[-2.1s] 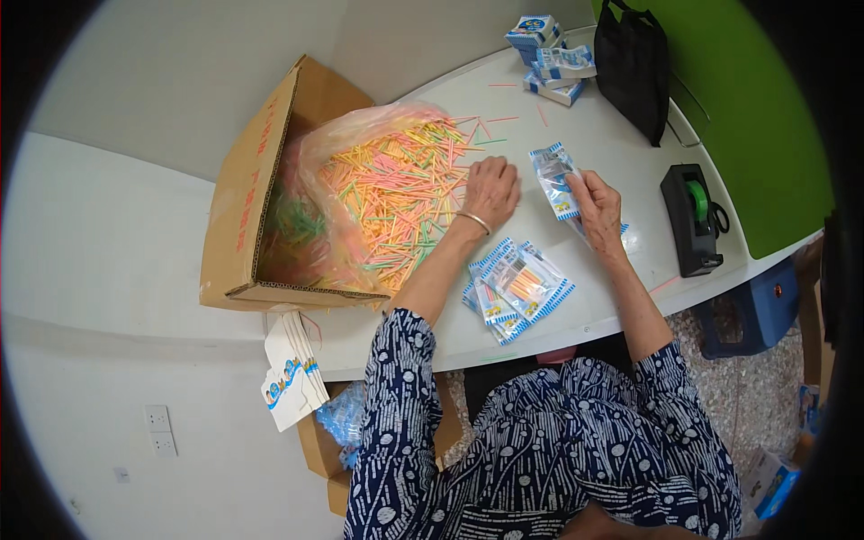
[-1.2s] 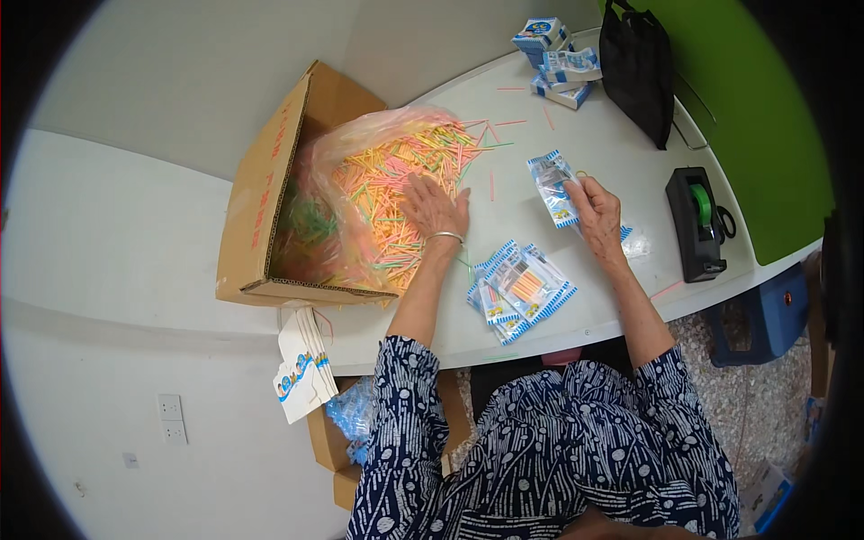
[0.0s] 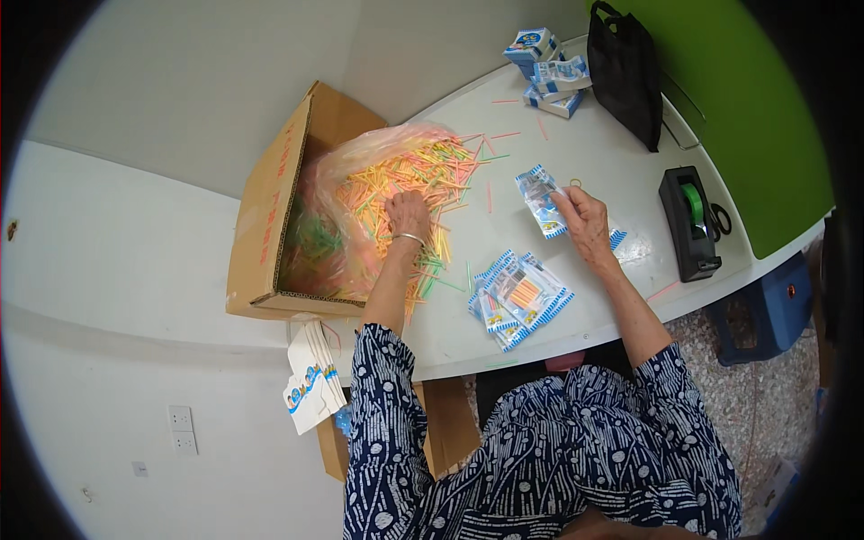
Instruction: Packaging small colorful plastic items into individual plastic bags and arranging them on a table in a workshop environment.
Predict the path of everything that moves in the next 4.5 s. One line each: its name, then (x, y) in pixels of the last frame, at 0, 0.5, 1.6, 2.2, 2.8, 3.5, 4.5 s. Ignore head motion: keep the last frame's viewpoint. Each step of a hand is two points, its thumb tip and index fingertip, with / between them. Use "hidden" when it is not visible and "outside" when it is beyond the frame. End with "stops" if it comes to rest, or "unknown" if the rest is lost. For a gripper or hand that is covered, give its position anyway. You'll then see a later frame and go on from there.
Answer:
blue-edged clear plastic bag: (543, 201) (546, 198) (465, 181) (445, 182) (465, 215) (474, 232) (487, 249)
bunch of mostly pink plastic sticks: hidden (413, 187) (443, 206) (418, 210) (398, 195) (423, 206) (496, 250)
left hand: (421, 205)/(418, 199) (424, 204)/(425, 200) (428, 183)/(439, 184) (403, 191)/(411, 189) (378, 176)/(395, 171) (435, 195)/(453, 192) (490, 231)/(480, 200)
right hand: (556, 197)/(558, 200) (558, 194)/(562, 201) (469, 182)/(455, 178) (459, 173)/(454, 171) (480, 209)/(479, 217) (489, 225)/(486, 230) (496, 255)/(496, 255)

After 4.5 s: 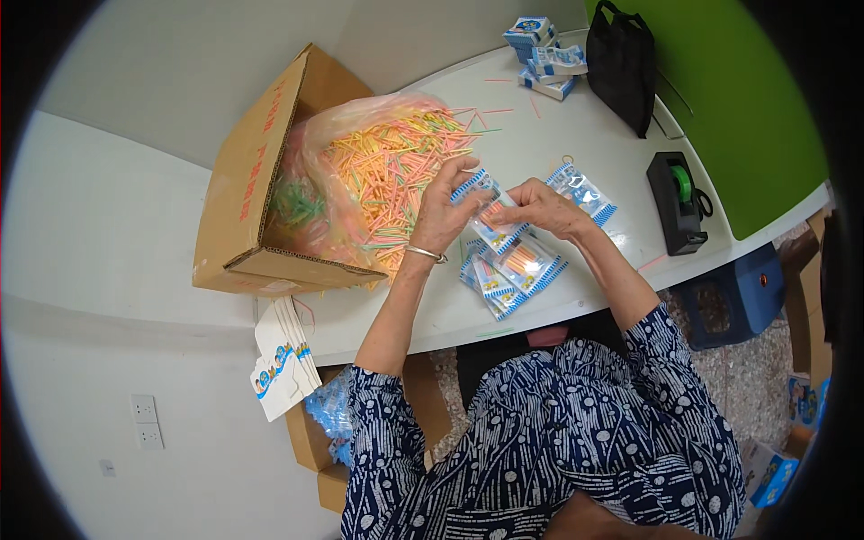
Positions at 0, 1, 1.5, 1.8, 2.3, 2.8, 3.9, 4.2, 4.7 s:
blue-edged clear plastic bag: (489, 211) (535, 258) (520, 260) stops
blue-edged clear plastic bag: (582, 194) (573, 194) (562, 180) (536, 195) (514, 210) (515, 195) (488, 179) (446, 167) (436, 169)
bunch of mostly pink plastic sticks: (495, 213) (519, 262) stops
bunch of yellow and orange plastic sticks: hidden hidden hidden hidden hidden hidden (386, 171) (400, 178) (411, 188)
left hand: (488, 196)/(478, 165) (510, 251)/(501, 218) (522, 205)/(505, 178) (519, 191)/(514, 181) (494, 201)/(491, 196) (435, 210)/(399, 197) (397, 180)/(383, 180) (394, 162)/(407, 165) (405, 174)/(416, 172)
right hand: (493, 219)/(491, 222) (577, 193)/(589, 180) (569, 183)/(576, 175) (546, 195)/(548, 194) (520, 204)/(533, 211) (527, 191)/(535, 201) (493, 178)/(500, 195) (446, 170)/(438, 173) (435, 169)/(430, 169)

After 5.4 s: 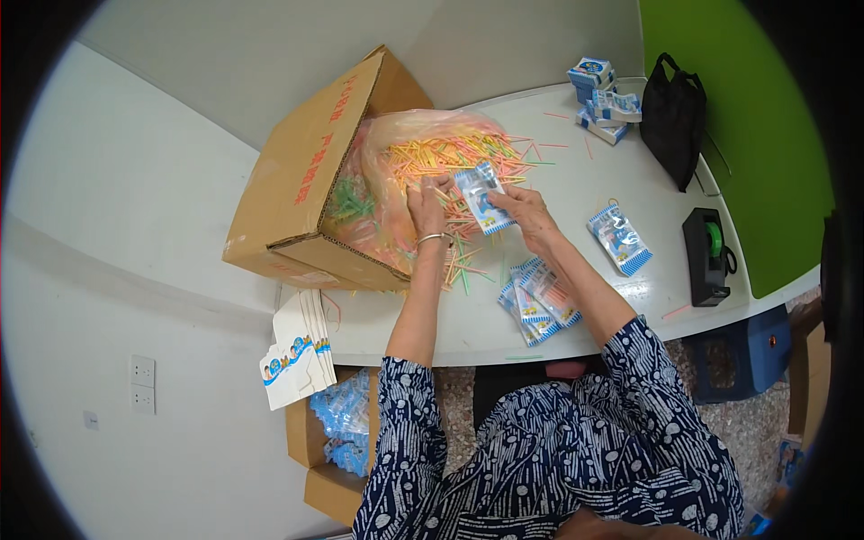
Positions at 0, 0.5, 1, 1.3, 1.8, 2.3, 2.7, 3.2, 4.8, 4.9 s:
blue-edged clear plastic bag: (485, 197) (515, 223) (529, 228) (522, 222) (541, 230) (570, 268) (581, 284) (568, 286) stops
blue-edged clear plastic bag: (620, 240) (620, 240) (620, 240) (620, 240) (620, 240) (617, 240) (613, 236) (586, 230) (556, 241) (557, 240)
bunch of yellow and orange plastic sticks: (432, 186) (471, 187) (488, 200) (514, 231) (534, 232) (560, 278) (560, 287) stops
left hand: (426, 174)/(435, 179) (462, 162)/(480, 170) (493, 192)/(504, 190) (501, 203)/(498, 190) (521, 219)/(515, 192) (552, 264)/(547, 239) (551, 269)/(542, 240) (572, 226)/(567, 219) (436, 250)/(426, 232) (436, 248)/(426, 231)
right hand: (491, 195)/(487, 198) (514, 221)/(511, 228) (520, 224)/(510, 225) (518, 220)/(510, 221) (529, 244)/(524, 242) (597, 232)/(600, 222) (617, 229)/(626, 222) (590, 231)/(593, 216) (567, 237)/(574, 247) (567, 237)/(574, 248)

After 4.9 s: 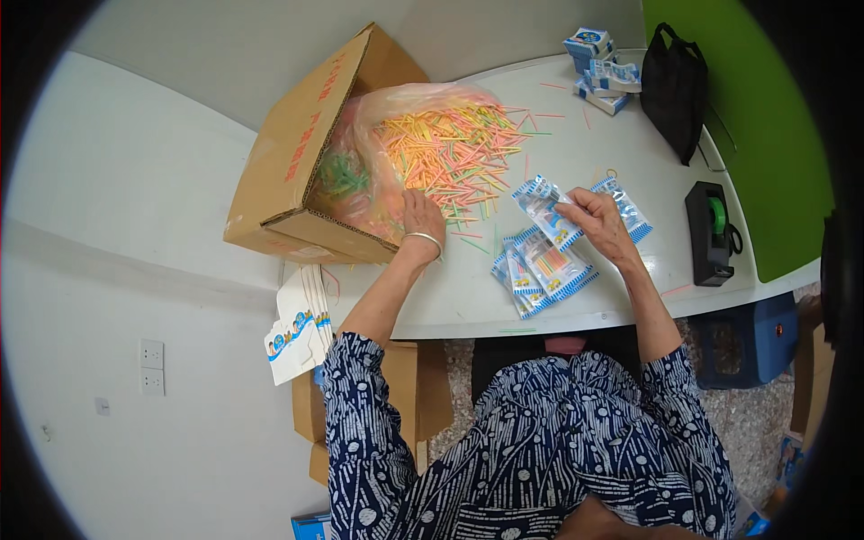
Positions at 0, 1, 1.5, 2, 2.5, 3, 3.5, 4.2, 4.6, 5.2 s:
blue-edged clear plastic bag: (548, 211) (490, 161) (492, 161) (483, 158) (493, 182) (509, 197) (517, 202) (539, 231) (549, 257) (550, 260)
blue-edged clear plastic bag: (622, 211) (622, 211) (622, 211) (622, 211) (622, 211) (622, 211) (622, 211) (622, 211) (613, 210) (605, 190)
bunch of green and orange plastic sticks: (421, 197) (446, 170) (459, 170) (454, 172) (418, 162) (460, 160) (500, 188) (540, 238) (546, 264) (547, 261)
left hand: (433, 220)/(423, 204) (438, 148)/(452, 153) (471, 161)/(464, 156) (454, 157)/(465, 155) (416, 143)/(429, 145) (457, 139)/(481, 145) (489, 163)/(499, 157) (542, 210)/(541, 185) (543, 242)/(540, 222) (556, 202)/(544, 173)
right hand: (561, 208)/(569, 219) (490, 164)/(483, 167) (491, 163)/(481, 161) (484, 158)/(478, 154) (500, 179)/(499, 186) (516, 198)/(513, 202) (522, 198)/(512, 199) (541, 237)/(543, 243) (609, 201)/(624, 190) (613, 188)/(619, 182)

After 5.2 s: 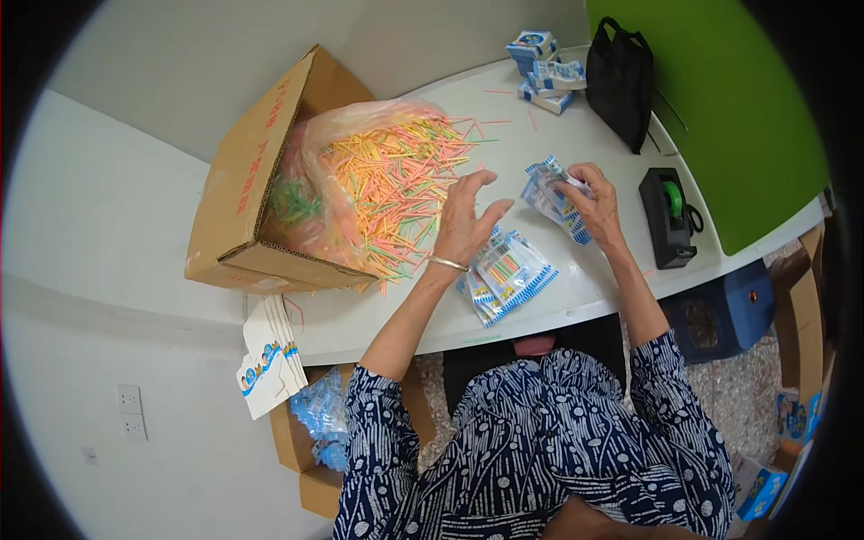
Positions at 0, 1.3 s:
blue-edged clear plastic bag: (555, 188) (528, 189)
left hand: (507, 206)/(492, 179) (445, 248)/(431, 196)
right hand: (563, 185)/(570, 178) (543, 185)/(543, 195)

